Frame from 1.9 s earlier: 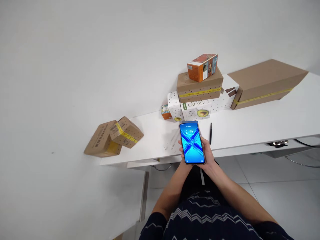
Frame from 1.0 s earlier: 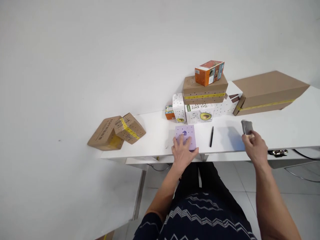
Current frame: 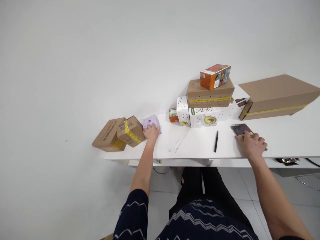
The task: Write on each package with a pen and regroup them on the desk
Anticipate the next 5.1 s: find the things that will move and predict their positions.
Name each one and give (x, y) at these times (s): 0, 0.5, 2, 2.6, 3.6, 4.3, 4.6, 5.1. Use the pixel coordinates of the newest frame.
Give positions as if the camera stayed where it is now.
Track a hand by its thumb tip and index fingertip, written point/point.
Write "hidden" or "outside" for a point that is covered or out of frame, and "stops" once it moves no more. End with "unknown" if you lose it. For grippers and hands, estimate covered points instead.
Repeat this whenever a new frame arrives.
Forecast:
orange tea box with green patterned front: (173, 115) (173, 115) (202, 145) (200, 145) (197, 141) (195, 142) (196, 141) (195, 144)
left hand: (157, 126)/(152, 125) (156, 122)/(151, 120) (200, 151)/(192, 139) (190, 146)/(192, 143) (193, 147)/(189, 138) (186, 147)/(188, 143) stops
right hand: (238, 136)/(245, 133) (230, 137)/(229, 136) (229, 139)/(227, 141) (211, 149)/(208, 147) (204, 148)/(203, 141) (207, 150)/(203, 148) (203, 147)/(202, 144) (206, 148)/(203, 146)

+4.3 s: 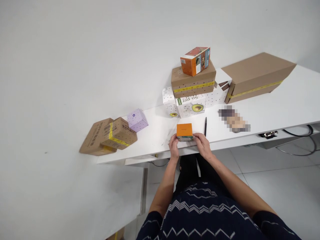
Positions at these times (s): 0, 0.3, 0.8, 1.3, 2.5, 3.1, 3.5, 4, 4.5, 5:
black pen: (206, 127) (206, 127) (206, 127) (206, 127) (206, 127) (207, 127) (208, 125) (197, 123) stops
left hand: (176, 138)/(178, 134) (179, 136)/(178, 134) (177, 136)/(178, 133) (179, 140)/(178, 137) (182, 142)/(179, 137) (185, 143)/(184, 137) (197, 140)/(198, 134) (193, 141)/(194, 138) stops
right hand: (196, 137)/(192, 136) (192, 136)/(191, 133) (195, 136)/(192, 134) (193, 138)/(192, 132) (201, 138)/(198, 132) (206, 128)/(202, 126) (204, 120)/(205, 123) (188, 125)/(189, 128) stops

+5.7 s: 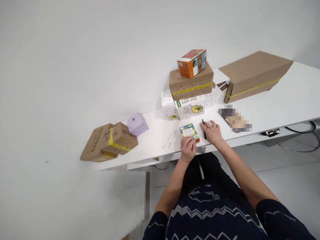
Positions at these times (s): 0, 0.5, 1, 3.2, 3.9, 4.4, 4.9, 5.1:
smartphone: (230, 116) (229, 116) (229, 116) (202, 139) (224, 121) stops
orange tea box with green patterned front: (190, 133) (190, 134) (190, 134) hidden (165, 130) (127, 122) (130, 123) (130, 123)
right hand: (206, 130)/(201, 124) (222, 119)/(231, 110) (225, 119)/(234, 115) (207, 132)/(194, 134) (220, 126)/(226, 118) (212, 126)/(211, 127) (215, 127)/(213, 127) (215, 127)/(213, 127)

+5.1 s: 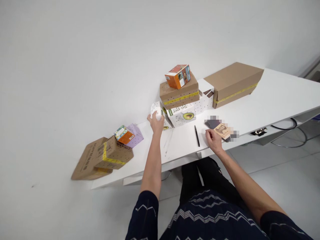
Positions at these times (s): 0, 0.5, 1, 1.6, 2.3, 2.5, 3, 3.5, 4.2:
white Super Meal avocado box: (158, 115) (168, 148) (181, 145) (180, 146) (176, 147) (175, 143) (175, 141) (172, 142) (170, 144)
left hand: (162, 117)/(156, 112) (152, 143)/(153, 139) (164, 137)/(164, 136) (174, 164)/(170, 155) (164, 159)/(162, 150) (163, 153)/(160, 145) (161, 145)/(160, 140) unknown
right hand: (207, 132)/(205, 132) (207, 132)/(206, 132) (207, 133)/(206, 132) (200, 154)/(196, 147) (191, 149)/(188, 136) (189, 147)/(187, 134) (189, 147)/(187, 137) (188, 152)/(184, 141) (182, 147)/(180, 130)

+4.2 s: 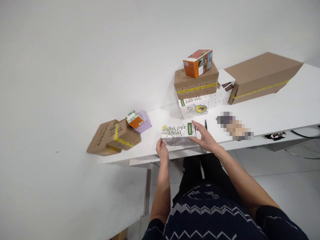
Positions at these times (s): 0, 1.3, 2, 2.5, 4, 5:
black pen: (206, 127) (207, 131) (211, 123) (199, 121) (204, 130) (204, 128)
white Super Meal avocado box: (178, 133) (181, 133) (188, 135) stops
left hand: (164, 140)/(162, 138) (172, 134)/(163, 126) (175, 129)/(173, 125) (192, 133)/(194, 132) stops
right hand: (190, 137)/(191, 121) (212, 132)/(207, 132) (203, 122)/(202, 121) (195, 123)/(196, 125) (209, 131)/(202, 125) (225, 127)/(233, 120)

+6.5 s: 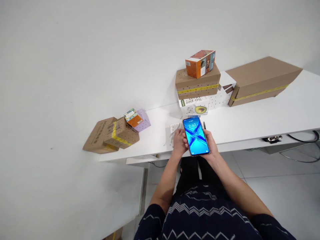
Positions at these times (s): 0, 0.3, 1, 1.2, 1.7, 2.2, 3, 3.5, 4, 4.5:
smartphone: (196, 136) (196, 136) (233, 124) stops
white Super Meal avocado box: hidden (176, 132) (187, 134) (184, 134) (161, 118) (160, 115) (157, 111) stops
orange carton with picture panels: (201, 64) (201, 64) (201, 64) (201, 64) (201, 64) (201, 64) (193, 99) (189, 136) (185, 137) (181, 136)
right hand: (201, 129)/(188, 129) (201, 129)/(188, 129) (228, 129)/(236, 121) (227, 129)/(234, 123) (212, 127)/(211, 126) (212, 128)/(210, 129) stops

